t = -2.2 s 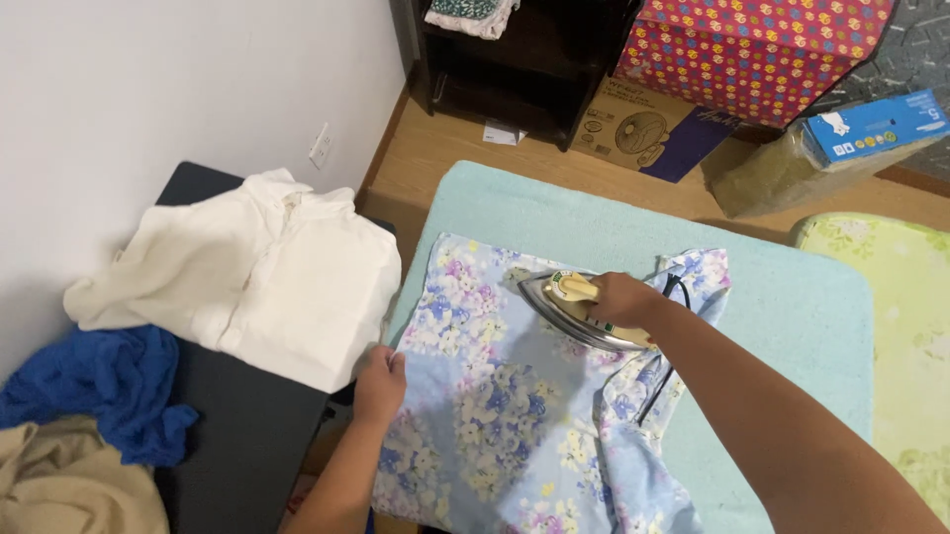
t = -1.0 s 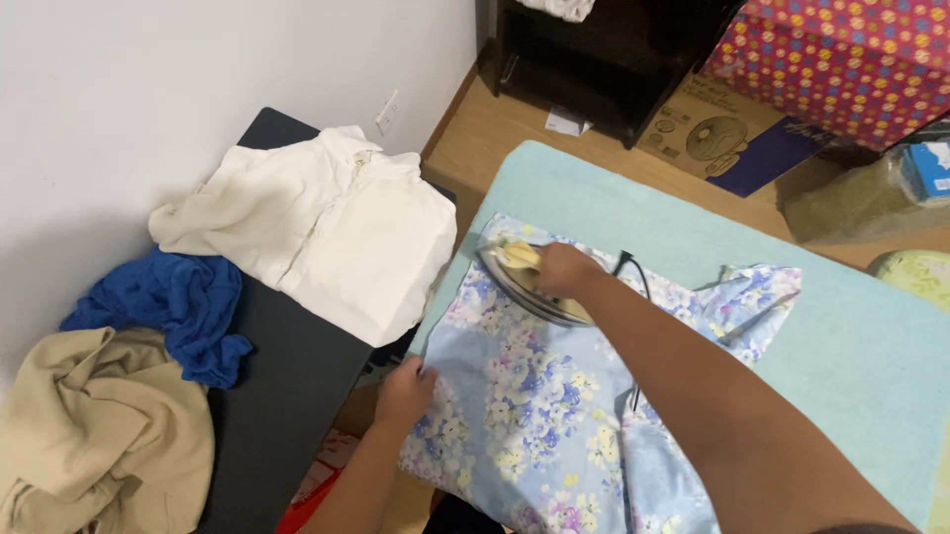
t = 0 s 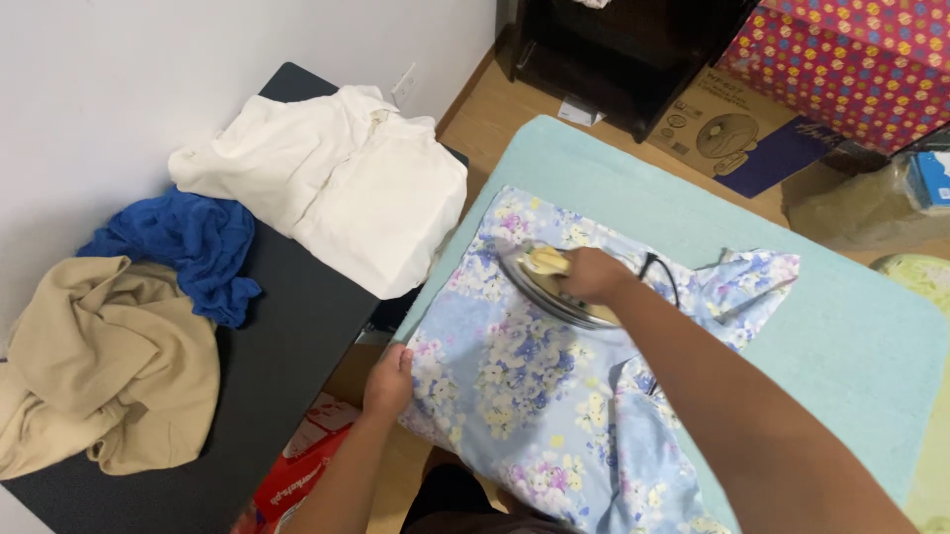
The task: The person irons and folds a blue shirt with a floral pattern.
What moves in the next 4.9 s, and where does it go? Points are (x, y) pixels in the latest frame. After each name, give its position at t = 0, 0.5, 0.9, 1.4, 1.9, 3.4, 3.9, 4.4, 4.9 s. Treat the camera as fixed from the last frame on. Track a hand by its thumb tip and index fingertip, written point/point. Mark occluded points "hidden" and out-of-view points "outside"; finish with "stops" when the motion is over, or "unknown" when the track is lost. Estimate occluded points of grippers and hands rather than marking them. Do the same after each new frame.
cream and silver clothes iron: (555, 286) (491, 271) (499, 315) (493, 327) (467, 337) (452, 350) (511, 406) (449, 372) (525, 423)
blue floral shirt: (552, 371) (552, 371) (552, 371) (548, 378) (572, 324) (569, 352) (572, 353) (563, 350) (563, 354)
left hand: (409, 350)/(406, 354) (436, 350)/(407, 350) (419, 368)/(407, 374) (402, 389)/(400, 399) (413, 383)/(406, 385) (407, 396)/(406, 401) (419, 404)/(404, 398) (399, 396)/(403, 398) (402, 393)/(401, 394)
right hand: (555, 285)/(562, 270) (496, 267)/(498, 254) (503, 320)/(497, 307) (494, 329)/(490, 313) (468, 336)/(463, 316) (446, 341)/(455, 339) (504, 411)/(506, 392) (439, 358)/(452, 357) (521, 431)/(534, 421)

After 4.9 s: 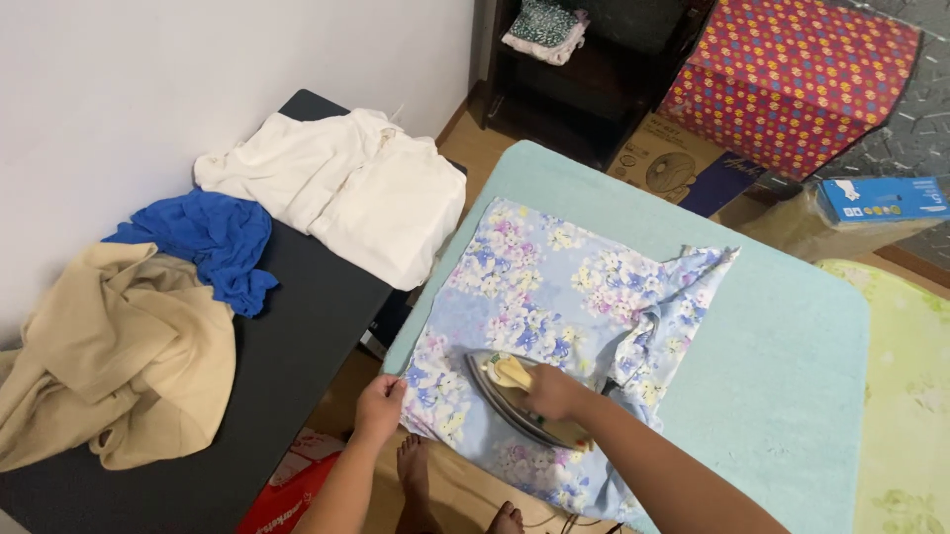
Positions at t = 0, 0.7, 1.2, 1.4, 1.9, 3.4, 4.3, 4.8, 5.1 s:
cream and silver clothes iron: (522, 398) (455, 373) (510, 388) (491, 352) (535, 347) outside (843, 434) (810, 441) (802, 465)
blue floral shirt: (552, 338) (543, 334) (536, 335) (546, 332) (582, 317) (616, 398) (669, 429) (651, 411) (674, 432)
left hand: (404, 380)/(403, 383) (410, 407)/(413, 405) (414, 387)/(402, 384) (425, 369)/(410, 353) (457, 345)/(456, 323) (699, 454)/(729, 452) (721, 394)/(720, 383) (701, 368)/(702, 352) (740, 383)/(739, 368)
right hand: (520, 403)/(530, 396) (442, 364)/(448, 359) (506, 379)/(515, 370) (483, 337)/(491, 330) (529, 326)/(537, 334) outside (822, 456)/(825, 450) (797, 460)/(799, 459) (791, 480)/(795, 475)

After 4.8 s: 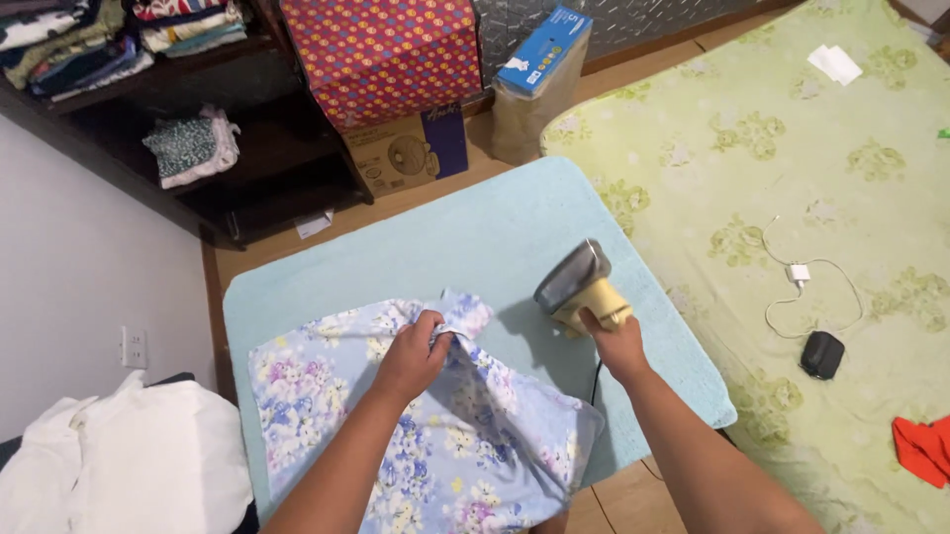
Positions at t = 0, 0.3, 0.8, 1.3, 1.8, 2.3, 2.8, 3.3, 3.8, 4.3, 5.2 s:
cream and silver clothes iron: (582, 288) (602, 309) (588, 314) stops
blue floral shirt: (416, 427) (434, 431) (444, 437) (361, 456) (314, 492) (326, 421) (330, 409) (337, 429) (264, 486) (277, 420) (384, 423)
left hand: (448, 334)/(440, 321) (470, 325)/(463, 313) (449, 308)/(445, 308) (332, 280)/(331, 280) (312, 344)/(309, 327) (212, 262)/(191, 250) (416, 361)/(393, 336) (344, 375)/(348, 357) (270, 375)/(285, 366) (111, 408)/(138, 392) (269, 416)/(283, 407)
right hand: (582, 313)/(588, 307) (596, 327)/(600, 317) (582, 391)/(590, 381) (472, 403)/(464, 355) (368, 398)/(336, 372) (433, 354)/(430, 342) (415, 321)/(415, 320) (393, 375)/(386, 370) (388, 397)/(371, 329) (441, 274)/(433, 280) (489, 318)/(478, 304)

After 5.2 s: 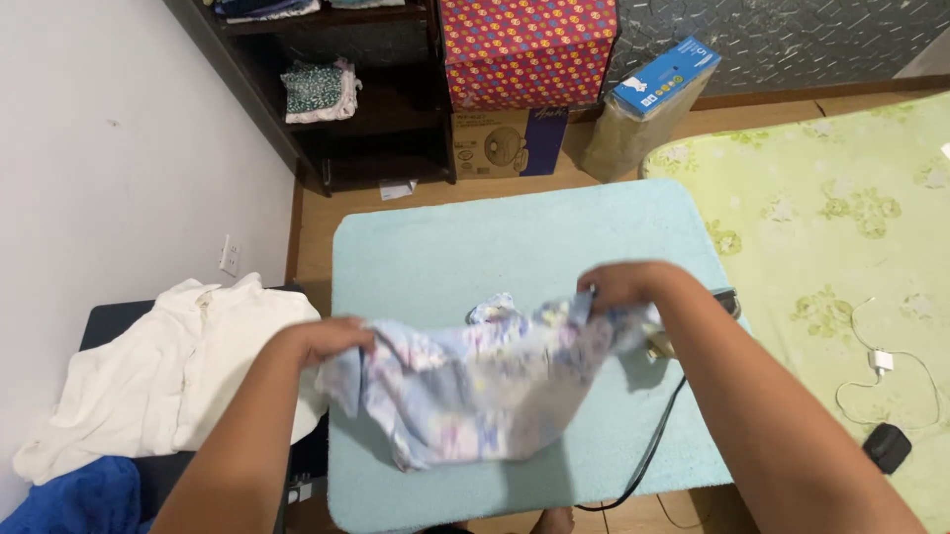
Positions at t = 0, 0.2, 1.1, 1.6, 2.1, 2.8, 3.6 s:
blue floral shirt: (482, 383) (478, 330) (480, 323) (478, 313) (480, 342) (471, 382) (317, 352)
left hand: (375, 347)/(382, 344) (370, 270)/(359, 254) (409, 365)/(401, 371) (366, 310)/(390, 321) (355, 370)/(357, 370) (354, 423)/(380, 425) (80, 332)/(115, 329)
right hand: (594, 317)/(582, 302) (576, 255)/(566, 233) (581, 351)/(594, 346) (597, 289)/(575, 289) (610, 321)/(595, 323) (599, 304)/(590, 307) (497, 216)/(492, 219)

